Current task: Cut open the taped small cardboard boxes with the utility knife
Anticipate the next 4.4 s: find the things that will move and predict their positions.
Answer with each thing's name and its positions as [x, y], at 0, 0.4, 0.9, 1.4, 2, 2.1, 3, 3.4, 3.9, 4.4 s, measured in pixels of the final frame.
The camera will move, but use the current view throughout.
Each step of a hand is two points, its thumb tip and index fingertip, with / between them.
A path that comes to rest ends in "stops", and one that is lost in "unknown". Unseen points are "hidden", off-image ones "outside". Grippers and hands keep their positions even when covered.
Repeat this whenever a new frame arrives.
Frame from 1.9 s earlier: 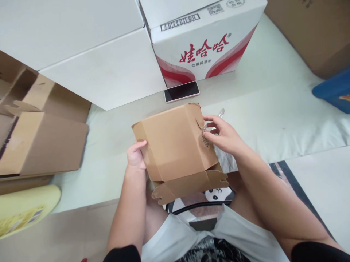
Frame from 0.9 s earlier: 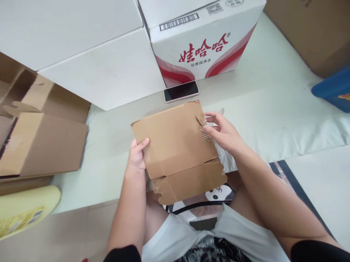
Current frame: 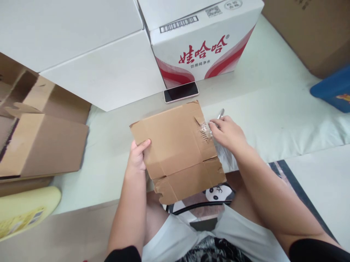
white utility knife: [218, 120] [218, 124] [219, 114] [207, 120] [208, 120] [208, 120] [206, 122] stops
right hand: [210, 123]/[208, 125] [218, 128]/[215, 124] [219, 114]/[222, 104] [208, 123]/[202, 115] [208, 123]/[202, 115] [208, 123]/[202, 115] [208, 124]/[200, 117] [208, 124]/[200, 118] [208, 124]/[199, 119] [207, 124]/[198, 121]

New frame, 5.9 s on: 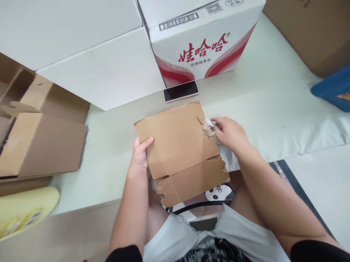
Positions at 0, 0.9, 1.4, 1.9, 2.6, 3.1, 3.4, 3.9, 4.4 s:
small brown cardboard box: [180, 151] [181, 151] [180, 148] [173, 146] [175, 142] [177, 144] [178, 145] [184, 151] [185, 156]
white utility knife: [213, 125] hidden hidden [216, 137] [216, 137] [216, 131] [220, 129] [230, 119] [225, 129]
left hand: [155, 138]/[151, 133] [154, 138]/[151, 133] [154, 137]/[149, 133] [148, 136]/[143, 132] [151, 133]/[145, 129] [153, 134]/[148, 129] [155, 134]/[150, 130] [161, 136]/[155, 132] [162, 137]/[156, 135]
right hand: [215, 125]/[210, 120] [204, 128]/[200, 119] [206, 121]/[199, 123] [229, 129]/[230, 117] [245, 132]/[248, 125] [214, 135]/[212, 126] [222, 132]/[221, 132] [225, 122]/[222, 113] [213, 126]/[213, 122]

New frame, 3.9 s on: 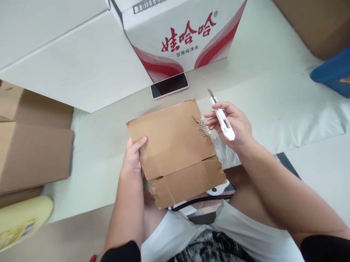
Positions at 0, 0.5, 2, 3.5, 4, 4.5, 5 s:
small brown cardboard box: [176, 151] [177, 156] [163, 142] [164, 140] [165, 139] [155, 141] [118, 131]
white utility knife: [221, 116] [216, 126] [227, 130] [220, 114] stops
left hand: [149, 138]/[143, 134] [150, 139]/[145, 136] [131, 136]/[125, 136] [132, 135]/[128, 135] [133, 134]/[128, 135] [118, 142]/[130, 137] [129, 183]/[113, 152]
right hand: [215, 120]/[212, 110] [204, 124]/[203, 120] [206, 133]/[206, 135] unknown

